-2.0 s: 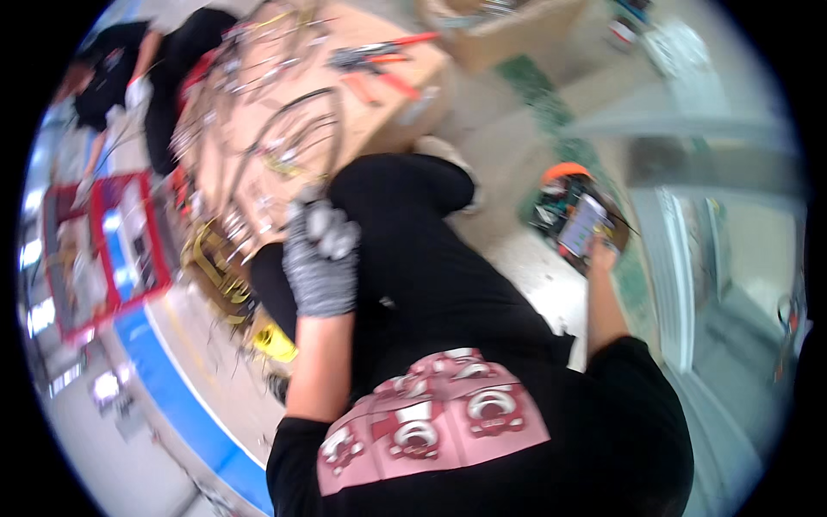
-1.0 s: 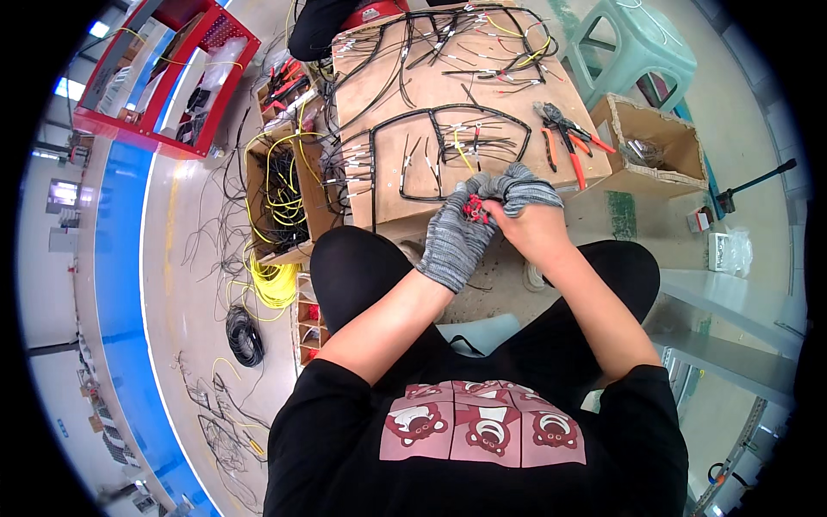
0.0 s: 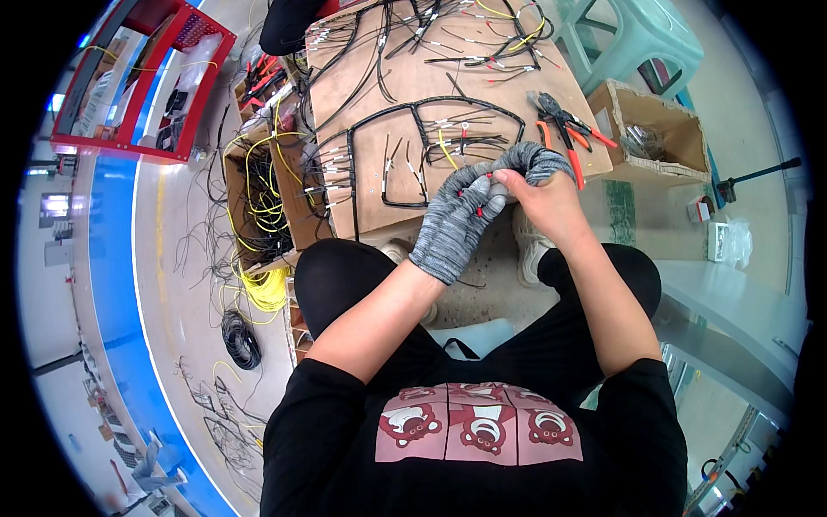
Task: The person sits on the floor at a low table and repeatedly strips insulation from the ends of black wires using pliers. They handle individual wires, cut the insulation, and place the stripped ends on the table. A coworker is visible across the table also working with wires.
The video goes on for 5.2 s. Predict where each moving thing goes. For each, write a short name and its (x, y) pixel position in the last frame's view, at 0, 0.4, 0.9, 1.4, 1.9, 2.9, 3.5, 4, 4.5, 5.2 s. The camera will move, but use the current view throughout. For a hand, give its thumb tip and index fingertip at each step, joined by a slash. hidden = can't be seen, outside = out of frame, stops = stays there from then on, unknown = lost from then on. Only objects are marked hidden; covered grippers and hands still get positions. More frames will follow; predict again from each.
bunch of red ring terminals: (479, 209) (459, 199) (469, 208) hidden hidden hidden hidden hidden hidden hidden
red ring terminal: (491, 176) (488, 182) (488, 176) (515, 153) (516, 143) (494, 132) (491, 143) (489, 152) (492, 160) (482, 159)
black harness wire: (478, 146) (478, 146) (478, 146) (474, 145) (492, 160) (474, 138) (482, 151) (484, 157) (486, 162) (477, 159)
left hand: (480, 180)/(485, 169) (480, 183)/(480, 172) (460, 176)/(469, 167) (451, 141)/(453, 134) (491, 167)/(487, 170) (465, 136)/(462, 136) (484, 162)/(482, 166) (487, 166)/(483, 166) (487, 168)/(486, 167) (477, 163)/(481, 165)
right hand: (500, 174)/(505, 175) (496, 179)/(504, 179) (501, 175)/(504, 173) (525, 149)/(525, 144) (527, 139)/(525, 132) (504, 125)/(505, 121) (500, 138)/(502, 135) (500, 144)/(499, 141) (501, 150)/(496, 145) (527, 146)/(542, 126)

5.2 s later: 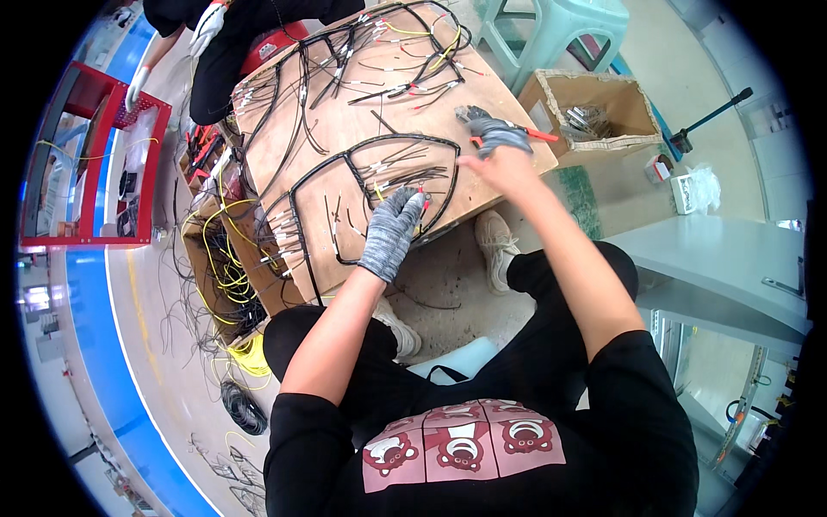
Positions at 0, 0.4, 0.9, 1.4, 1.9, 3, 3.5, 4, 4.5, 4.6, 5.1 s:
red-handled crimping pliers: (488, 124) (500, 131) (495, 143) (455, 190) (450, 195) (454, 198) (449, 177) (485, 134) (479, 142) stops
red ring terminal: (421, 191) (407, 190) (408, 190) (404, 194) (409, 198) (412, 197) (402, 184) (392, 185) stops
black harness wire: (416, 193) (405, 192) (407, 190) (401, 193) (406, 197) (408, 194) (396, 184) (385, 193) stops
left hand: (417, 198)/(422, 197) (411, 196)/(416, 196) (410, 196)/(418, 192) (408, 200)/(413, 198) (413, 207)/(415, 198) (411, 199)/(411, 189) (401, 194)/(404, 193) (383, 214)/(409, 204) (390, 219)/(417, 210) (396, 218)/(420, 209) (375, 199)/(378, 194)
right hand: (464, 166)/(476, 140) (521, 169)/(533, 126) (529, 161)/(529, 147) (504, 205)/(481, 165) (501, 206)/(473, 163) (487, 210)/(478, 193) (490, 190)/(477, 163) (488, 156)/(506, 133) (419, 233)/(421, 220) (423, 232)/(423, 220) (435, 184)/(433, 182)

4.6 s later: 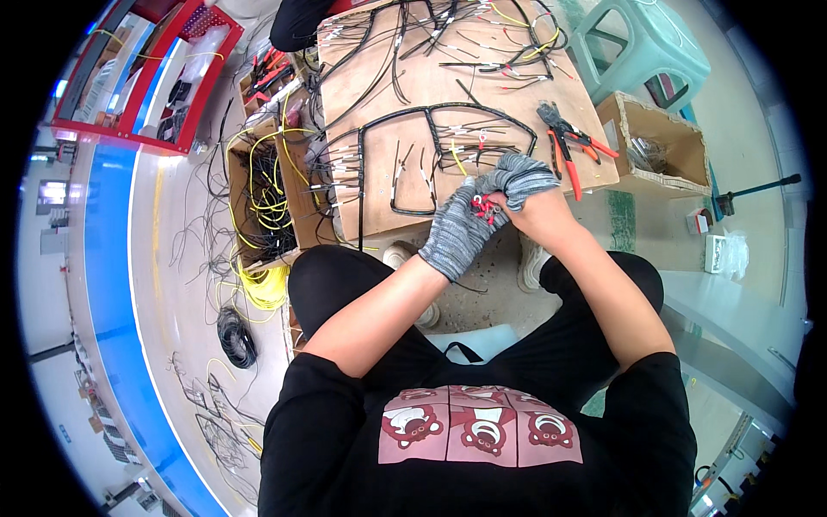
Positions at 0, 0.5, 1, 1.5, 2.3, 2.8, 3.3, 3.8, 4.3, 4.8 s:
red ring terminal: hidden (507, 157) (482, 165) (495, 147) (496, 157) (500, 157) (499, 158) (502, 160) stops
yellow harness wire: (459, 160) (459, 160) (467, 149) (488, 155) (493, 161) (496, 161) (495, 162) (495, 163) stops
left hand: (468, 179)/(494, 176) (446, 158)/(449, 154) (467, 159)/(468, 159) (490, 170)/(488, 163) (491, 171)/(494, 167) stops
right hand: (495, 196)/(497, 185) (516, 156)/(514, 154) (491, 160)/(490, 159) (505, 143)/(505, 141) (503, 149)/(505, 145) (517, 150)/(508, 140) (515, 154)/(508, 146) (506, 158)/(504, 155) (509, 161)/(514, 161) (507, 159)/(511, 158)

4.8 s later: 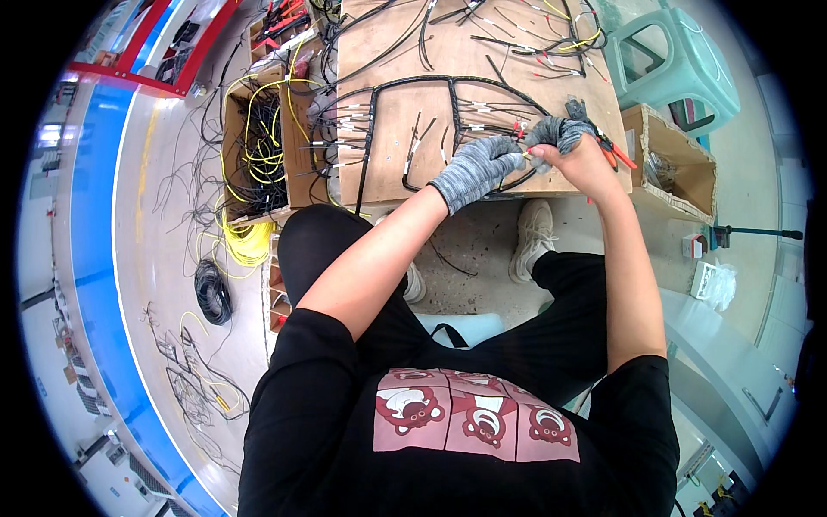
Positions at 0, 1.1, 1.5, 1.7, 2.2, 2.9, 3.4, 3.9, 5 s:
right hand: (534, 149)/(538, 149) (534, 154)/(542, 150) (536, 148)/(543, 149) (548, 148)/(550, 147) (535, 150)/(540, 143) (535, 147)/(536, 147) (529, 155)/(529, 153) (532, 156)/(536, 151) (549, 157)/(546, 154)

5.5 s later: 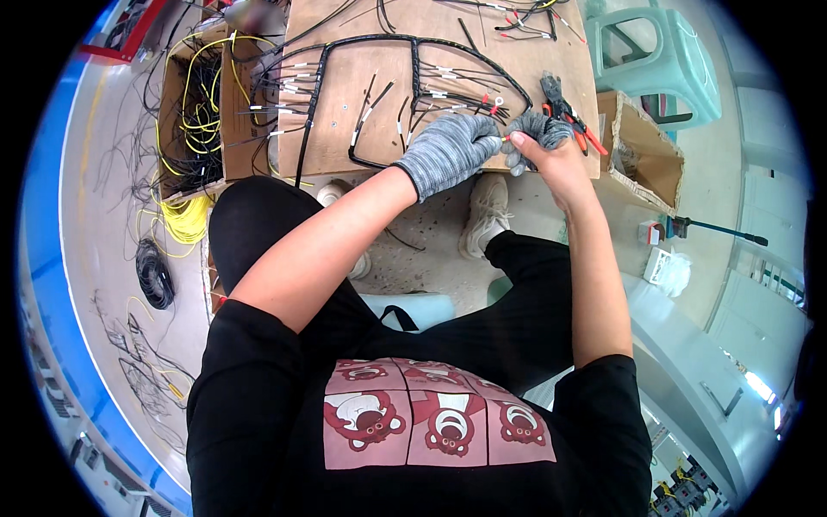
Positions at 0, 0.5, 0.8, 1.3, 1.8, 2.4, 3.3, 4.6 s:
red-handled crimping pliers: (563, 112) (563, 112) (563, 112) (562, 120) (559, 120) (526, 155) (515, 153) (552, 107)
red ring terminal: (507, 138) (505, 135) (503, 134) (487, 124) (475, 115) (483, 120) (476, 119) (466, 85)
yellow harness wire: (501, 140) (496, 138) (496, 137) hidden hidden (473, 123) hidden (446, 92)
left hand: (499, 145)/(489, 140) (495, 142)/(487, 135) (495, 141)/(485, 132) (480, 135)/(478, 134) (474, 124)/(472, 128) (475, 132)/(477, 137) (476, 135)/(480, 128) (441, 116)/(443, 104)
right hand: (515, 136)/(513, 136) (506, 134)/(503, 137) (513, 127)/(509, 133) (543, 140)/(575, 124) (564, 157)/(578, 131) (558, 204)/(561, 163) (539, 180)/(542, 154) (545, 139)/(558, 130)

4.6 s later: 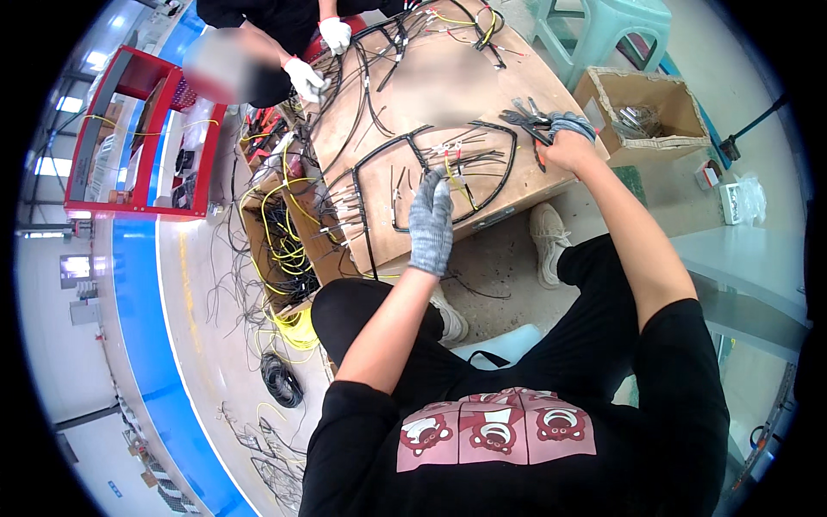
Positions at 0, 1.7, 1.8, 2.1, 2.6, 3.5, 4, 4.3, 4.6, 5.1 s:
red ring terminal: hidden hidden hidden (434, 219) (427, 211) (435, 215) (439, 202) (433, 212) (438, 213) (440, 195)
left hand: (445, 184)/(446, 174) (421, 203)/(441, 197) (425, 203)/(446, 196) (425, 196)/(445, 203) (419, 195)/(430, 189) (426, 196)/(426, 184) (422, 196)/(427, 183) (424, 198)/(424, 180) (428, 202)/(428, 181) (440, 205)/(432, 174)
right hand: (544, 154)/(553, 139) (431, 221)/(440, 212) (435, 220)/(443, 212) (437, 213)/(442, 209) (429, 211)/(427, 208) (435, 210)/(433, 208) (437, 194)/(439, 202) (430, 201)/(429, 204) (435, 202)/(433, 202) (442, 195)/(447, 200)

